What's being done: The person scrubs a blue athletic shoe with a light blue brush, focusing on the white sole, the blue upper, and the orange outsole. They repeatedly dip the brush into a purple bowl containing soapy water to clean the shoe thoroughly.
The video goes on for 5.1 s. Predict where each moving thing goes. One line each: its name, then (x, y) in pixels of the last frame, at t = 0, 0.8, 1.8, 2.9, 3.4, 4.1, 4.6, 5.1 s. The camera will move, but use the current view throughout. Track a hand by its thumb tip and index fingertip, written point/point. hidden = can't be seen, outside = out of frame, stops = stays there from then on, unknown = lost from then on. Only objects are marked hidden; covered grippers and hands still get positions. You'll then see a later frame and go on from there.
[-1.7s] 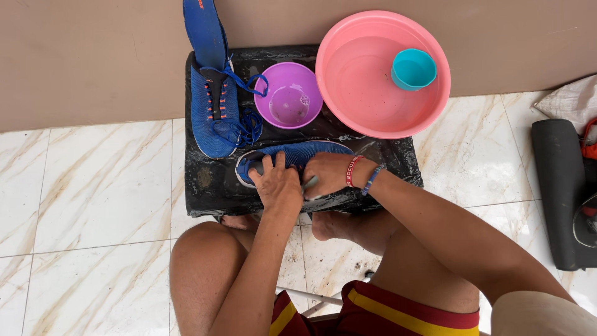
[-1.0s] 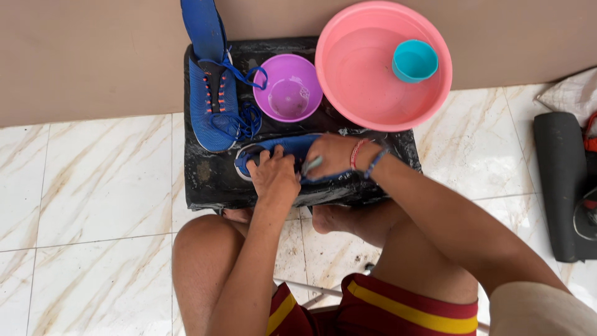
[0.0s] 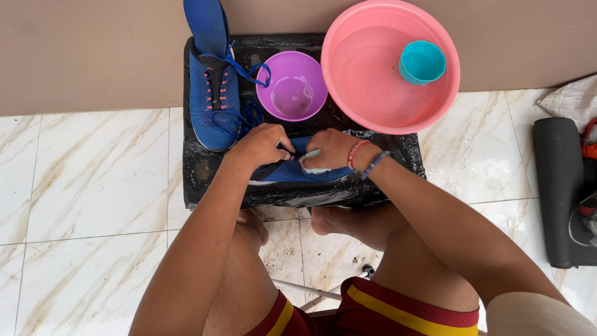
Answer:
light blue scrub brush: (312, 161) (291, 158) (286, 176) (294, 152) (282, 171) (291, 170) (303, 177) (316, 164)
right hand: (302, 165)/(310, 162) (286, 166)/(296, 161) (281, 185)/(288, 183) (290, 163)/(294, 155) (275, 178)/(284, 173) (286, 180)/(295, 173) (302, 189)/(300, 181) (313, 172)/(315, 166)

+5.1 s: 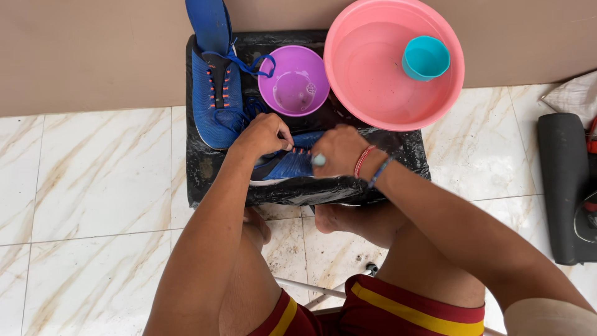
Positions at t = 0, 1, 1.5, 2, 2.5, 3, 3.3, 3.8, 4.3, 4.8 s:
light blue scrub brush: (319, 160) (329, 124) (291, 69) (281, 86) (330, 136) (336, 148) (338, 157) (327, 143) (343, 158) (354, 120)
left hand: (291, 145)/(294, 145) (310, 154)/(307, 149) (303, 151)/(306, 147) (300, 159)/(304, 155) (304, 158)/(305, 144) (306, 163)/(306, 144) (310, 165)/(306, 146) (312, 165)/(307, 154) (310, 162)/(310, 157) (314, 165)/(321, 147)
right hand: (316, 168)/(317, 162) (320, 115)/(331, 125) (287, 62)/(291, 68) (275, 88)/(284, 87) (323, 133)/(332, 136) (327, 152)/(335, 148) (333, 165)/(332, 158) (323, 148)/(322, 143) (338, 164)/(340, 159) (355, 112)/(359, 122)

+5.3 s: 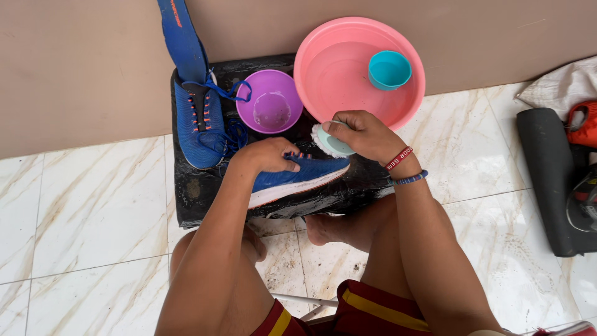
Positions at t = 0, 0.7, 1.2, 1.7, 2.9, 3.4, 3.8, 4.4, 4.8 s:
blue athletic shoe with orange outsole: (291, 177) (285, 182) (283, 180) (278, 170) (281, 163) (286, 167) (280, 180) (278, 172) (277, 166)
light blue scrub brush: (332, 140) (311, 160) (294, 176) (303, 151) (328, 115) (363, 92) (361, 94) (337, 111) (341, 111)
left hand: (301, 168)/(301, 163) (301, 156)/(304, 157) (298, 155)/(304, 152) (281, 147)/(284, 135) (310, 165)/(303, 137) (297, 161)/(298, 152) (311, 163)/(315, 154) (288, 166)/(290, 157) (280, 190)/(290, 148)
right hand: (326, 125)/(337, 142) (306, 164)/(315, 159) (287, 184)/(294, 177) (299, 155)/(309, 155) (317, 114)/(332, 113) (352, 87)/(363, 91) (351, 92)/(361, 93) (325, 112)/(336, 111) (329, 112)/(339, 110)

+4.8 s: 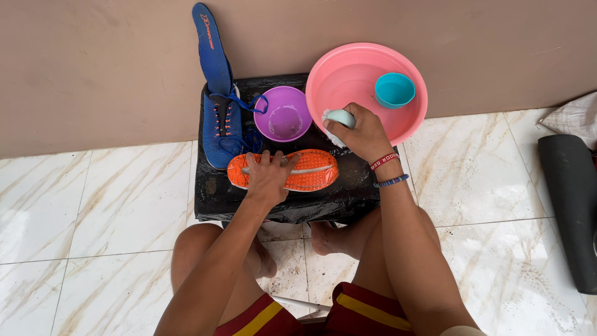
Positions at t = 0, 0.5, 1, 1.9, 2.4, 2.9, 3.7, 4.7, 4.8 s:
blue athletic shoe with orange outsole: (284, 171) (295, 174) (294, 171) (298, 173) stops
light blue scrub brush: (338, 122) (329, 131) (323, 128) (276, 124) (275, 120) (278, 125) stops
teal plastic cup: (395, 90) (395, 90) (395, 90) (395, 90) (395, 90) (390, 92) (346, 88) (309, 70) (307, 71)
left hand: (285, 192)/(296, 155) (299, 202)/(303, 152) (270, 191)/(257, 151) (274, 195)/(265, 163) stops
right hand: (328, 123)/(339, 123) (321, 121)/(331, 130) (314, 130)/(330, 124) (279, 137)/(281, 121) (273, 133)/(282, 121) (394, 107)/(391, 75) (361, 91)/(359, 90) (329, 74)/(333, 62) (329, 74)/(333, 61)

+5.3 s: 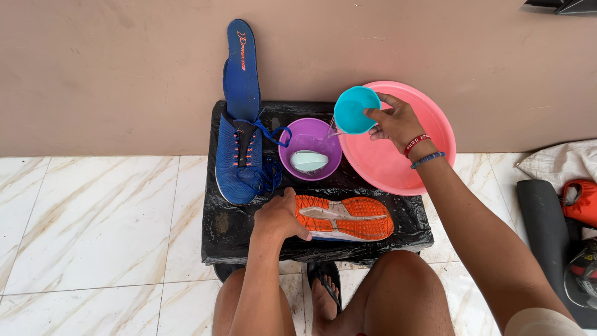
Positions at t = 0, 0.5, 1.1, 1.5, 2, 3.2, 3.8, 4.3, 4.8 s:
light blue scrub brush: (309, 161) (309, 161) (301, 162) (303, 149) (301, 151) (301, 149) (299, 144) (302, 145) (318, 206)
teal plastic cup: (357, 110) (384, 132) (408, 147) stops
right hand: (366, 112)/(372, 97) (396, 124)/(396, 128) (307, 170)/(297, 151) (304, 164)/(307, 144) (301, 166)/(304, 142) (299, 162)/(310, 140) (298, 157)/(307, 140) (302, 155)/(304, 137) (318, 221)/(307, 189)

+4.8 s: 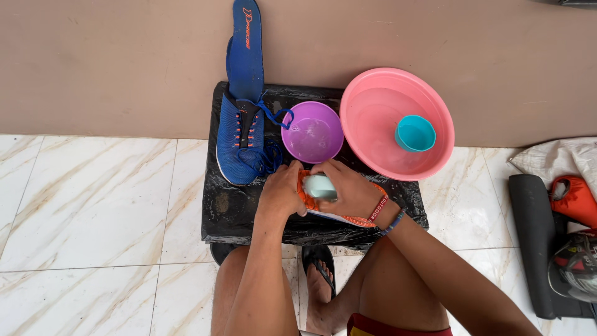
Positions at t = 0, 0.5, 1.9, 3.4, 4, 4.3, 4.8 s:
blue athletic shoe with orange outsole: (331, 200) (328, 198) (326, 186) (323, 190) (327, 170) (324, 169) (327, 186)
light blue scrub brush: (319, 187) (323, 184) (349, 183) (335, 168) (323, 191) (324, 186) (352, 149)
left hand: (303, 219)/(300, 174) (300, 211)/(301, 169) (319, 208)/(309, 151) (283, 139)/(322, 148) (280, 138)/(320, 145) (281, 141)/(323, 149) (292, 143)/(330, 148)
right hand: (318, 202)/(309, 170) (319, 200)/(321, 171) (340, 196)/(344, 167) (318, 174)/(336, 152) (304, 197)/(315, 170) (301, 192)/(314, 167) (339, 147)/(347, 129)

